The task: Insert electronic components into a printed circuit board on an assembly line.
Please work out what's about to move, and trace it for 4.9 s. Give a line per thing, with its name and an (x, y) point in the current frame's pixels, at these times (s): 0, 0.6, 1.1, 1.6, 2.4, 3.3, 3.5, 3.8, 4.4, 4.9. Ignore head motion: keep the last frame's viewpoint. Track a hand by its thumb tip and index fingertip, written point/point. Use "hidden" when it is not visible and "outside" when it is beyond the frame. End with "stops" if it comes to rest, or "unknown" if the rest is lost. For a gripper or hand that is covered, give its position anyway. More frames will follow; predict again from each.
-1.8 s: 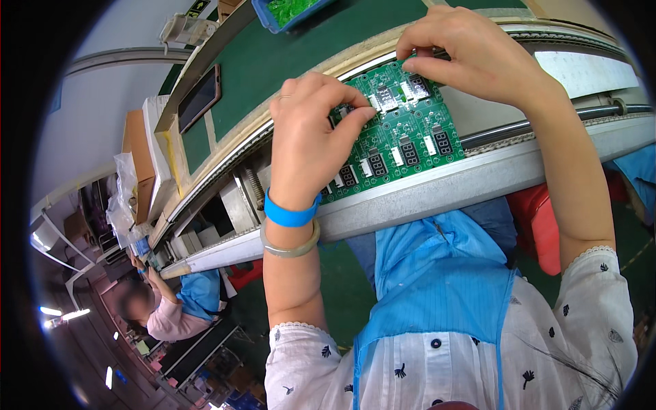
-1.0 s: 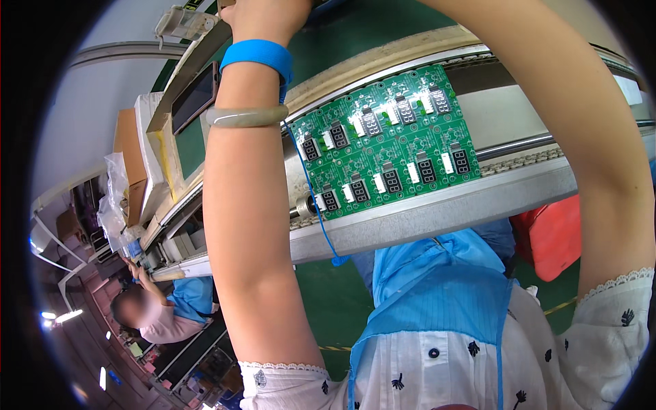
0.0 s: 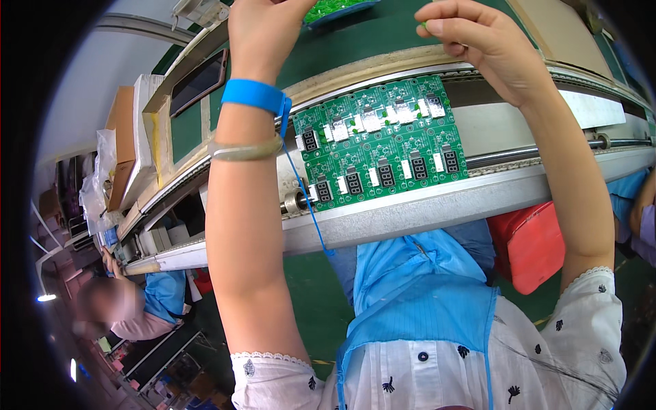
small green LED: (422, 25) (456, 99) (445, 106) (445, 110) (437, 110) (437, 110) hidden hidden hidden hidden
small green LED: hidden hidden hidden hidden (274, 131) (284, 141) (287, 137) (289, 138) (296, 137) (295, 140)
small green LED: hidden hidden hidden hidden hidden hidden (348, 66) (341, 97) (356, 139) (361, 138)
left hand: outside (315, 3)/(303, 1) (287, 89)/(288, 73) (278, 99)/(274, 86) (270, 135)/(272, 121) (283, 142)/(284, 128) (286, 144)/(288, 126) (289, 144)/(290, 126) (296, 144)/(294, 129) (296, 146)/(295, 131)
right hand: (430, 24)/(418, 23) (458, 100)/(453, 92) (453, 106)/(451, 97) (456, 110)/(457, 103) outside (329, 8)/(324, 1) (355, 66)/(345, 53) (347, 103)/(333, 87) (372, 134)/(341, 115) (376, 130)/(344, 113)

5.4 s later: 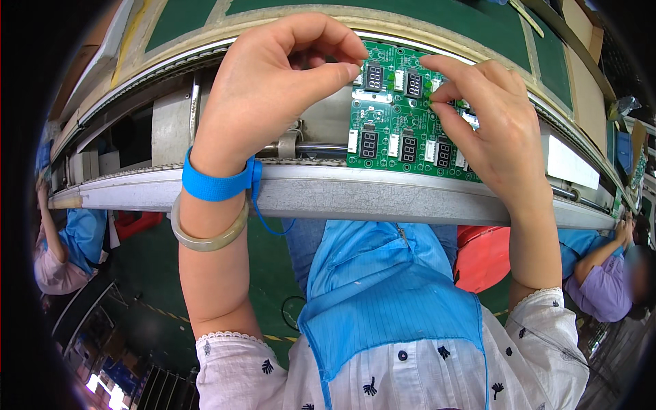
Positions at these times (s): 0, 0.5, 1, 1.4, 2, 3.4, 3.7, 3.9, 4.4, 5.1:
small green LED: (362, 67) (361, 67) (383, 83) (375, 90) (373, 95) (363, 95) stops
left hand: (351, 75)/(356, 57) (350, 77)/(355, 57) (368, 87)/(379, 69) (372, 93)/(387, 78) (366, 95)/(386, 84) (379, 56)/(384, 42) outside outside outside (482, 19)/(475, 16)
right hand: (445, 104)/(426, 65) (444, 105)/(428, 68) (474, 81)/(475, 49) (483, 77)/(484, 51) (494, 83)/(493, 60) (513, 62)/(508, 45) unknown

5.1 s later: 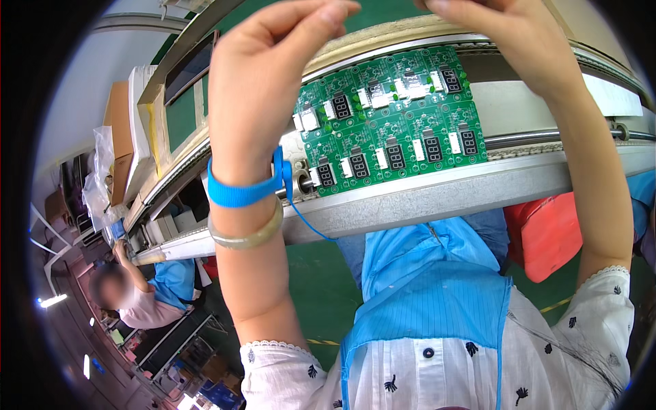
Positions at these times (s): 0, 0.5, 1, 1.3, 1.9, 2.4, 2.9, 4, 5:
small green LED: hidden (439, 67) (439, 89) (435, 87) (439, 89) (437, 89) (434, 99) stops
small green LED: hidden (374, 79) (372, 78) (373, 81) (374, 81) (375, 82) (397, 105) stops
left hand: (338, 15)/(343, 12) (366, 87)/(368, 67) (358, 91)/(366, 67) (375, 88)/(376, 59) (342, 124)/(342, 101) (363, 94)/(368, 74) (381, 109)/(398, 95) (386, 106)/(402, 92) (389, 107)/(405, 92)
right hand: (429, 2)/outside (458, 74)/(444, 60) (456, 93)/(435, 79) (454, 92)/(431, 75) (453, 98)/(426, 78) (460, 92)/(441, 73) (465, 76)/(459, 62) (461, 80)/(452, 61) (463, 78)/(453, 60)

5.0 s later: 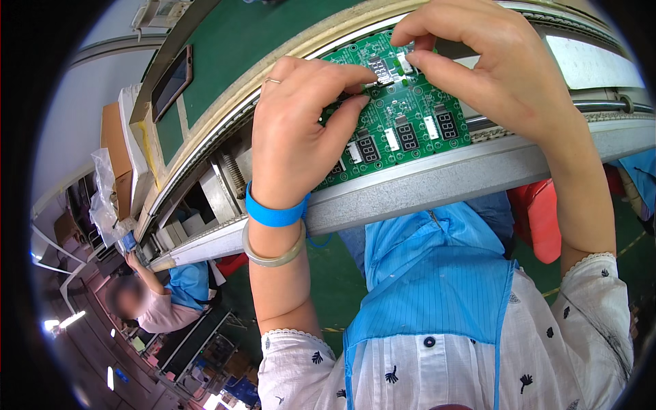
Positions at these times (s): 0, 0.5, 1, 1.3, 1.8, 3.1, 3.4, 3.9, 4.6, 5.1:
small green LED: hidden hidden hidden hidden (472, 29) (443, 71) (438, 73) hidden hidden hidden
left hand: (356, 99)/(369, 80) outside outside outside (320, 57)/(321, 42) (331, 70)/(329, 54) (329, 71)/(329, 56) (303, 82)/(302, 73) (281, 61)/(281, 52) (278, 54)/(280, 47)
right hand: (425, 56)/(413, 38) outside outside outside (475, 31)/(450, 18) (455, 73)/(449, 63) (452, 77)/(447, 65) (440, 52)/(446, 46) (432, 27)/(438, 25) (431, 25)/(439, 26)

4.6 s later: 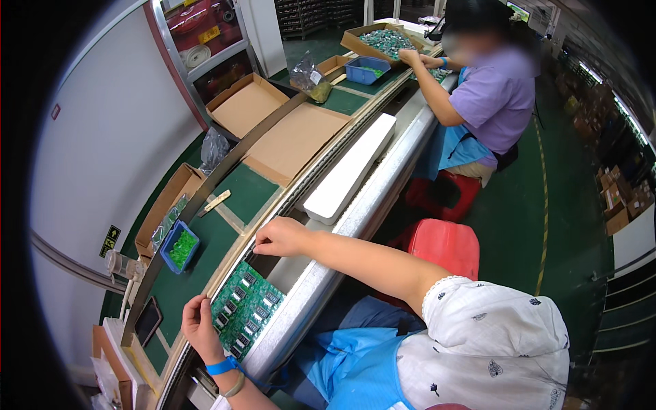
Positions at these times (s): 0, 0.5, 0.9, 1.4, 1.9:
left hand: (205, 300)/(203, 295) (203, 297)/(202, 293) (201, 296)/(200, 292) (205, 295)/(205, 292) (224, 289)/(222, 286)
right hand: (257, 251)/(262, 247) (258, 250)/(264, 246) (258, 252)/(265, 246) (262, 252)/(269, 247) (248, 232)/(252, 228)

